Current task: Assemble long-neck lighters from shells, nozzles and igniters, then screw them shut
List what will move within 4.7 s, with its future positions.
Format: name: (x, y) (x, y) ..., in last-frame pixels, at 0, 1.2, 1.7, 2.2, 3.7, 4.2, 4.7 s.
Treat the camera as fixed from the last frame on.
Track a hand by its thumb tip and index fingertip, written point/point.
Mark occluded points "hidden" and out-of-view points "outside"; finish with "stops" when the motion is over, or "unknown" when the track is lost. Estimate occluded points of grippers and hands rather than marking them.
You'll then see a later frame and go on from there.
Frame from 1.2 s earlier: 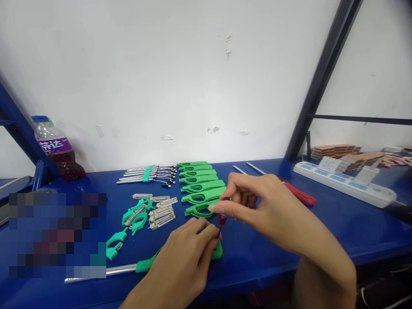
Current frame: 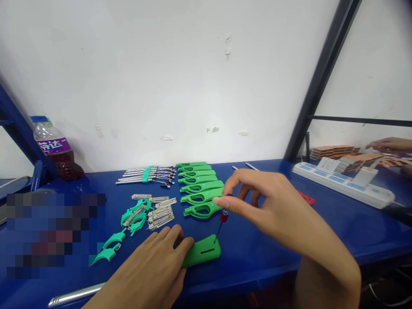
green long-neck lighter: (183, 257) (199, 214) (277, 207) hidden hidden (260, 209) (260, 209)
small screwdriver with clear and red handle: (223, 219) hidden hidden hidden (247, 183) (247, 183) (253, 209)
green shell cover half: (203, 209) (203, 209) (203, 209) (203, 209) (234, 186) (239, 193) (239, 193)
metal nozzle tube with teal collar and wires: hidden hidden hidden hidden (145, 173) (143, 175) (132, 215)
left hand: (174, 262)/(193, 251) (161, 230)/(197, 214) (146, 202)/(146, 168) (132, 193)/(142, 191) (147, 190)/(148, 181) (146, 182)/(146, 173) (134, 212)/(153, 193)
right hand: (213, 199)/(225, 204) (231, 226)/(233, 225) (291, 207)/(293, 215) unknown

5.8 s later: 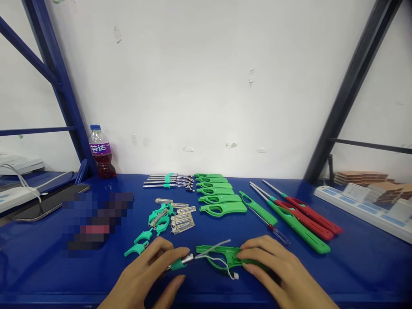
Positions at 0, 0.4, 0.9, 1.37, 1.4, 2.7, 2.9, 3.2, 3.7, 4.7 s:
green shell base half: (233, 257) (236, 255) (234, 261) (234, 266) stops
metal nozzle tube with teal collar and wires: (170, 245) (173, 260) (176, 261) (183, 264) stops
right hand: (245, 265)/(236, 262) (245, 262)/(237, 243) (235, 276)/(226, 264) (236, 278)/(229, 269) (236, 277)/(228, 269) (238, 279)/(230, 273) (238, 278)/(231, 271) (238, 279)/(230, 272) (239, 278)/(231, 272) (238, 278)/(228, 269)

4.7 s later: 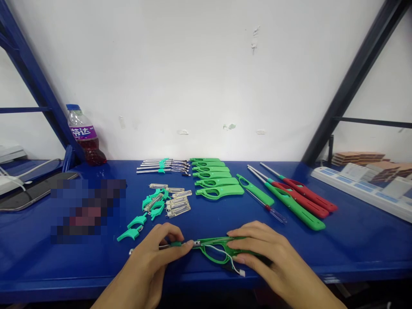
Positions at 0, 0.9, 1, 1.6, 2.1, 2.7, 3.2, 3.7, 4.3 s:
teal plastic trigger: hidden hidden hidden hidden hidden hidden (153, 213) (171, 217) (220, 242)
left hand: (177, 239)/(195, 242) (169, 248)/(195, 244) (170, 248)/(195, 245) (170, 247)/(192, 244) (174, 248)/(194, 239) (164, 210)/(163, 211) (158, 210)/(157, 214) (174, 217)/(183, 199) (223, 243)/(221, 241)
right hand: (234, 257)/(224, 248) (238, 288)/(237, 260) (239, 302)/(245, 272) (236, 258)/(237, 258) (236, 250)/(236, 254) stops

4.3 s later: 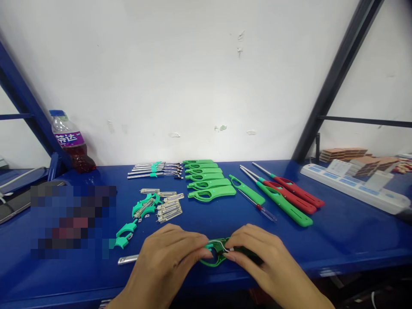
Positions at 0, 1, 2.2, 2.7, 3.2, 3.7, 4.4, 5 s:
metal nozzle tube with teal collar and wires: (132, 258) (144, 255) (149, 253) (149, 252) (151, 247) (152, 247) (151, 251) (151, 252)
left hand: (211, 247)/(210, 245) (191, 253)/(208, 244) (198, 243)/(211, 250) (198, 242)/(211, 250) (198, 241)/(210, 252) (201, 239)/(209, 251) (195, 241)/(213, 247) (209, 250)/(216, 246)

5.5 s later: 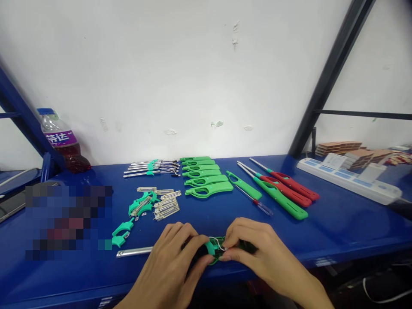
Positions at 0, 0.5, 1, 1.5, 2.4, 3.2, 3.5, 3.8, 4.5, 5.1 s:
metal nozzle tube with teal collar and wires: (147, 250) (146, 253) (145, 257) (145, 258) (146, 255) (146, 255) (145, 255) (145, 255) (143, 256) (141, 257)
left hand: (208, 247)/(213, 244) (205, 247)/(210, 244) (204, 248)/(210, 244) (203, 247)/(210, 244) (209, 247)/(214, 243) (207, 248)/(213, 245) (207, 248)/(213, 245) (208, 247)/(213, 245) (206, 246)/(207, 240) (207, 246)/(205, 244)
right hand: (219, 254)/(228, 256) (220, 248)/(227, 256) (218, 250)/(224, 257) (215, 250)/(223, 252) (222, 246)/(223, 256) (224, 245)/(224, 261) (230, 242)/(228, 258) (228, 243)/(231, 262) (226, 234)/(216, 235) (223, 240)/(214, 245)

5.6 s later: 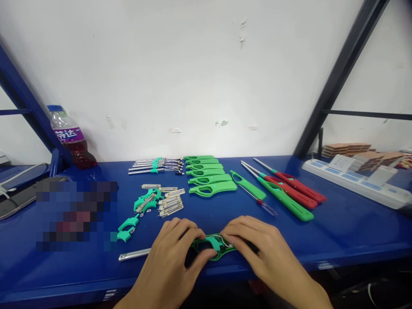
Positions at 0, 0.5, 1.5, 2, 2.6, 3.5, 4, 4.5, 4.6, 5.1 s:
metal nozzle tube with teal collar and wires: (147, 251) (146, 252) (146, 252) (146, 253) (145, 256) (186, 242) (186, 242) (174, 245) (174, 245) (170, 245)
left hand: (213, 242)/(206, 244) (212, 243)/(206, 243) (210, 245)/(207, 243) (207, 248)/(207, 243) (206, 250)/(205, 241) (176, 240)/(190, 243) (177, 240)/(192, 247) (172, 241)/(192, 247) (171, 242)/(192, 247) (166, 246)/(192, 244)
right hand: (228, 236)/(219, 240) (226, 234)/(219, 240) (228, 240)/(221, 241) (230, 232)/(222, 236) (227, 219)/(215, 224) (223, 223)/(217, 228) stops

